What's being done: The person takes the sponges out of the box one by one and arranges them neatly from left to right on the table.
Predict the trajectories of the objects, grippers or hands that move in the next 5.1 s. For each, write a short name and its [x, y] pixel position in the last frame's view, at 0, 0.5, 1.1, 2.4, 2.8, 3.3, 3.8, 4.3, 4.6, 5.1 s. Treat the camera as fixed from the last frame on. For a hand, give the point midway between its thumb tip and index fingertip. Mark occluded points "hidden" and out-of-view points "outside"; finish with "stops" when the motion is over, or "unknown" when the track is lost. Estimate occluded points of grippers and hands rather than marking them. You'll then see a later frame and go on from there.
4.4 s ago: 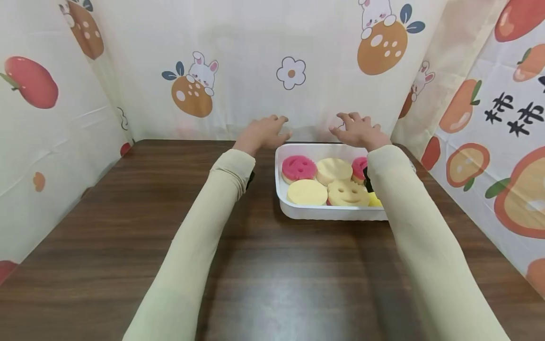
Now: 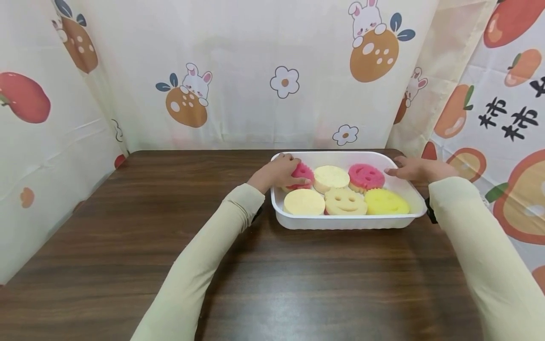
pink smiley-face sponge: [298, 176] [298, 176] [299, 174] [302, 172] [301, 171] [301, 170] [302, 169] [303, 165] [300, 160] [293, 159]
left hand: [304, 174] [305, 174] [307, 172] [302, 160] [302, 160] [303, 160] [303, 157] [302, 153] [298, 148] [290, 146]

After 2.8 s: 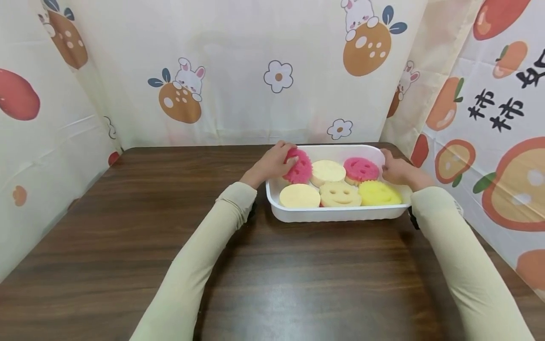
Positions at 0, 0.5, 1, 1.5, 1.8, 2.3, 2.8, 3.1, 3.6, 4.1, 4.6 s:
pink smiley-face sponge: [296, 166] [296, 165] [296, 163] [298, 160] [294, 155] [288, 154] [285, 153] [284, 152] [276, 147] [268, 146] [258, 146]
left hand: [297, 155] [297, 154] [297, 152] [297, 147] [293, 143] [285, 141] [281, 140] [280, 138] [270, 132] [261, 130] [250, 130]

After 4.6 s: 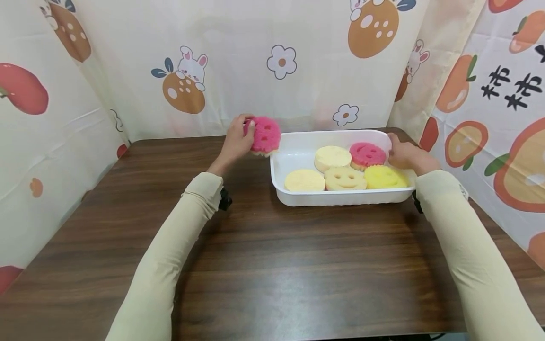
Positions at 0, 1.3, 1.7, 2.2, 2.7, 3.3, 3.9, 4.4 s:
pink smiley-face sponge: [262, 135] [239, 140] [232, 142] [217, 147] [204, 150] [196, 153] [184, 155] [177, 159]
left hand: [254, 119] [228, 124] [220, 126] [204, 131] [192, 134] [183, 136] [169, 140] [161, 143]

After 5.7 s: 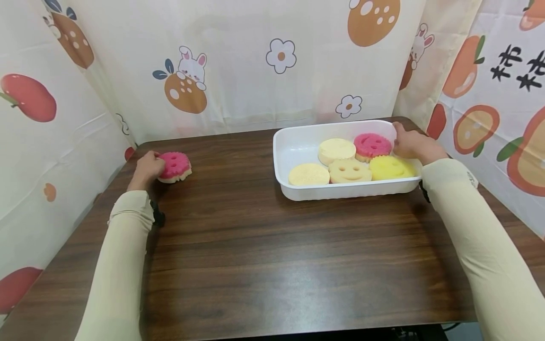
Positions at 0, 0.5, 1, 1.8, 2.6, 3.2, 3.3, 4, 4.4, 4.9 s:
left hand: [155, 157] [156, 159] [158, 154] [174, 141] [198, 131] [216, 130] [218, 131] [226, 131] [236, 130] [247, 128]

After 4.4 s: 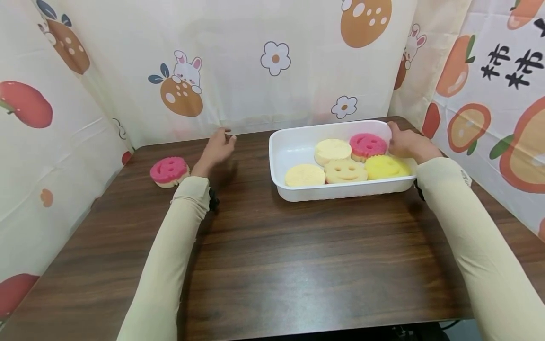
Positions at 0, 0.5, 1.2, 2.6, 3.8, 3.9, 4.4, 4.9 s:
left hand: [232, 132] [243, 130] [253, 125] [283, 110] [303, 110] [305, 110] [310, 106] [318, 107]

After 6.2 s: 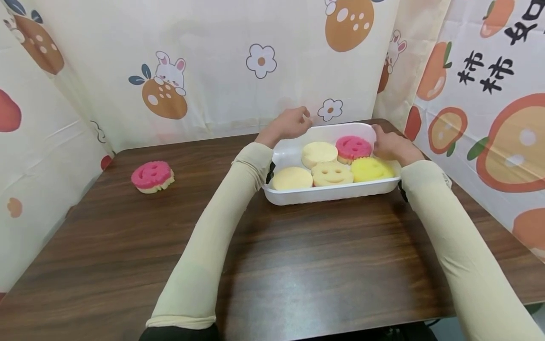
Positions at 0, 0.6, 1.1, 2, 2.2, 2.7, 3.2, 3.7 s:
left hand: [312, 118] [318, 123] [319, 129] [317, 133] [316, 134] [320, 137] [314, 148] [313, 149]

